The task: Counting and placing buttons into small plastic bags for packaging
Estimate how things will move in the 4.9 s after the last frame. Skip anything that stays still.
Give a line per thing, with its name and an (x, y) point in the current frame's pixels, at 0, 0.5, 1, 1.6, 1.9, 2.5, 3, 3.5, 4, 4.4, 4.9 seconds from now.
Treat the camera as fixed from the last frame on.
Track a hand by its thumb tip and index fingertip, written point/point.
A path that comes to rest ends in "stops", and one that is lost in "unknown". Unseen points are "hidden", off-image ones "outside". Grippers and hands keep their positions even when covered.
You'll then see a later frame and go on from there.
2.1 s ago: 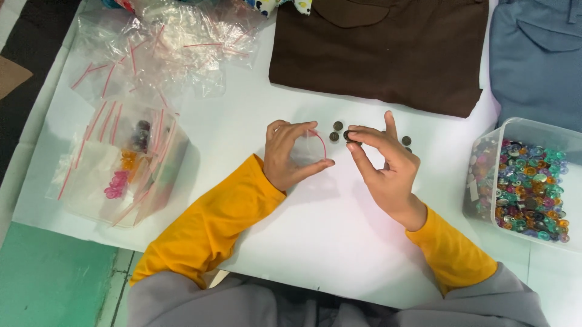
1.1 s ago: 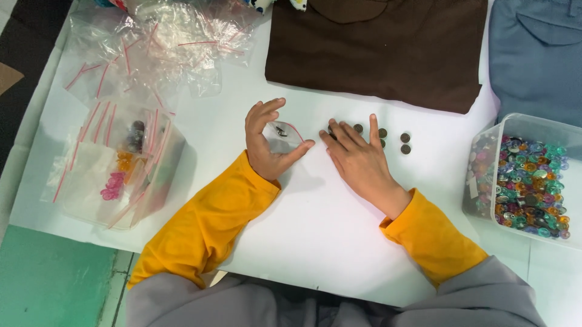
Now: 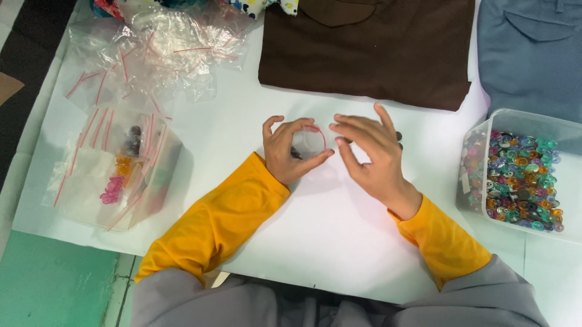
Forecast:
small clear zip bag with red seal: (308, 143) (312, 111) (331, 143) (319, 131) (309, 121) (331, 148) (320, 134) (317, 130) (330, 152) (333, 147) (354, 119)
pair of dark round buttons: (374, 137) (374, 137) (374, 137) (374, 137) (368, 139) (352, 146) hidden hidden hidden hidden hidden
pair of dark round buttons: (399, 141) (399, 141) (399, 141) (399, 141) (399, 141) (399, 141) (399, 141) (376, 149) (350, 144) hidden hidden
left hand: (332, 152)/(312, 122) (334, 118)/(314, 86) (352, 158)/(339, 120) (344, 142)/(323, 109) (333, 127)/(310, 98) (352, 161)/(339, 126) (343, 144)/(322, 111) (339, 139)/(317, 107) (356, 164)/(342, 129) (352, 160)/(335, 126) (340, 133)/(342, 129)
right hand: (338, 137)/(330, 127) (351, 148)/(342, 142) (354, 141)/(346, 130) (372, 136)/(368, 118) (372, 152)/(367, 149) (350, 150)/(341, 138) (388, 136)/(384, 119) (379, 152)/(376, 154) (348, 147)/(344, 139) (336, 162)/(342, 120) (364, 117)/(368, 97)

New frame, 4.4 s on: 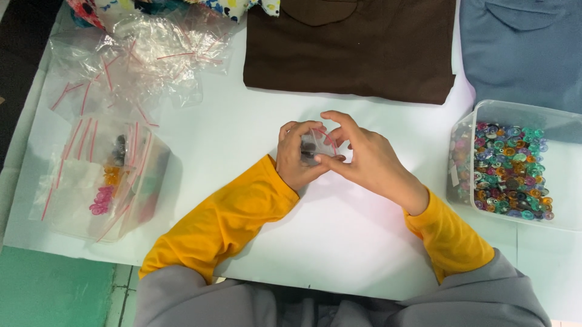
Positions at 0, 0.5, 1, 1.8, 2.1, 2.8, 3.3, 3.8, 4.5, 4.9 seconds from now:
small clear zip bag with red seal: (318, 145) (338, 116) (337, 112) (341, 112) (336, 131) (336, 124) (338, 114) (344, 114) stops
left hand: (339, 157)/(320, 124) (325, 131)/(328, 127) (335, 141)/(329, 120) (335, 140)/(330, 123) (329, 133)/(331, 126) (327, 134)/(324, 116) (323, 127)/(320, 115) (332, 138)/(330, 122) stops
right hand: (321, 159)/(325, 118) (347, 114)/(351, 93) (337, 124)/(334, 127) (340, 122)/(337, 122) (336, 132)/(335, 121) (334, 131)/(335, 126) (335, 131)/(334, 121) (342, 125)/(340, 118) stops

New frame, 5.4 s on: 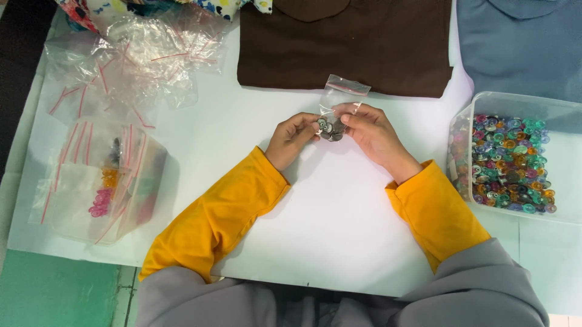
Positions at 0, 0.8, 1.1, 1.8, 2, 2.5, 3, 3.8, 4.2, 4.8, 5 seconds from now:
small clear zip bag with red seal: (339, 107) (331, 108) (332, 109) (332, 110) (330, 112) (325, 107) (317, 106) (318, 111) (322, 116) (330, 115) (331, 112)
left hand: (317, 126)/(324, 118) (327, 141)/(324, 122) (328, 140)/(324, 121) (331, 139)/(327, 123) (330, 140)/(325, 124) (327, 136)/(322, 121) (320, 123)/(319, 122) (326, 129)/(324, 116) (330, 133)/(328, 118) stops
right hand: (341, 119)/(334, 109) (331, 129)/(334, 115) (332, 128)/(338, 115) (333, 128)/(336, 105) (331, 131)/(336, 110) (333, 134)/(335, 110) (332, 135)/(332, 107) (328, 131)/(326, 127) (331, 126)/(332, 123) stops

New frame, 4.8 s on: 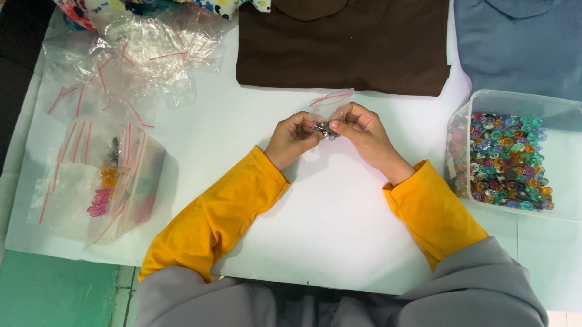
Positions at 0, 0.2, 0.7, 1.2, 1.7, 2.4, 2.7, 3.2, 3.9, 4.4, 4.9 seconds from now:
small clear zip bag with red seal: (328, 114) (329, 112) (324, 121) (330, 113) (326, 113) (329, 128) (328, 136) (322, 138) (324, 135) (326, 135) (325, 140)
left hand: (328, 137)/(324, 125) (326, 137)/(325, 122) (326, 141)/(325, 125) (325, 139)/(324, 123) (318, 125)/(318, 124) (318, 132)/(320, 128) (317, 143)/(325, 135) (309, 117)/(312, 120) (308, 114)/(308, 119) (312, 116)/(310, 120) (318, 122)/(316, 122)
right hand: (329, 124)/(332, 121) (330, 124)/(332, 120) (327, 129)/(330, 125) (332, 125)/(335, 121) (340, 117)/(339, 120) (336, 126)/(335, 118) (340, 122)/(337, 118) (336, 119)/(334, 119) (339, 118)/(344, 119) (340, 116)/(344, 117) (333, 123)/(335, 123)

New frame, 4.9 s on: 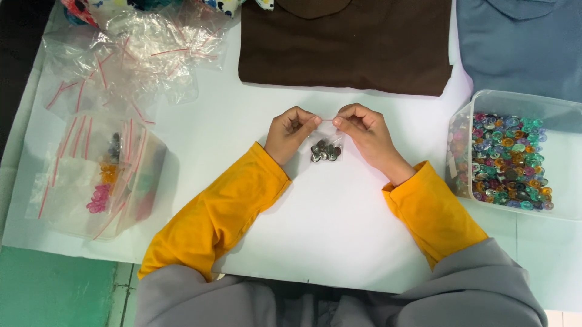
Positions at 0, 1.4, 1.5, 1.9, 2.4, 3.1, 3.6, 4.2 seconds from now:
small clear zip bag with red seal: (326, 138) (327, 139) (326, 140) (323, 138) (319, 135) (282, 146) (99, 165) (79, 157)
left hand: (319, 120)/(317, 121) (320, 121)/(315, 123) (318, 120)/(314, 124) (316, 114)/(310, 121) (312, 118)/(309, 111) (276, 144)/(270, 141) (84, 184)/(70, 179) (101, 180)/(91, 175)
right hand: (334, 121)/(336, 122) (333, 122)/(339, 124) (333, 123)/(339, 125) (339, 119)/(344, 126) (333, 127)/(336, 124) (288, 156)/(286, 148) (106, 164)/(93, 159) (74, 141)/(63, 148)

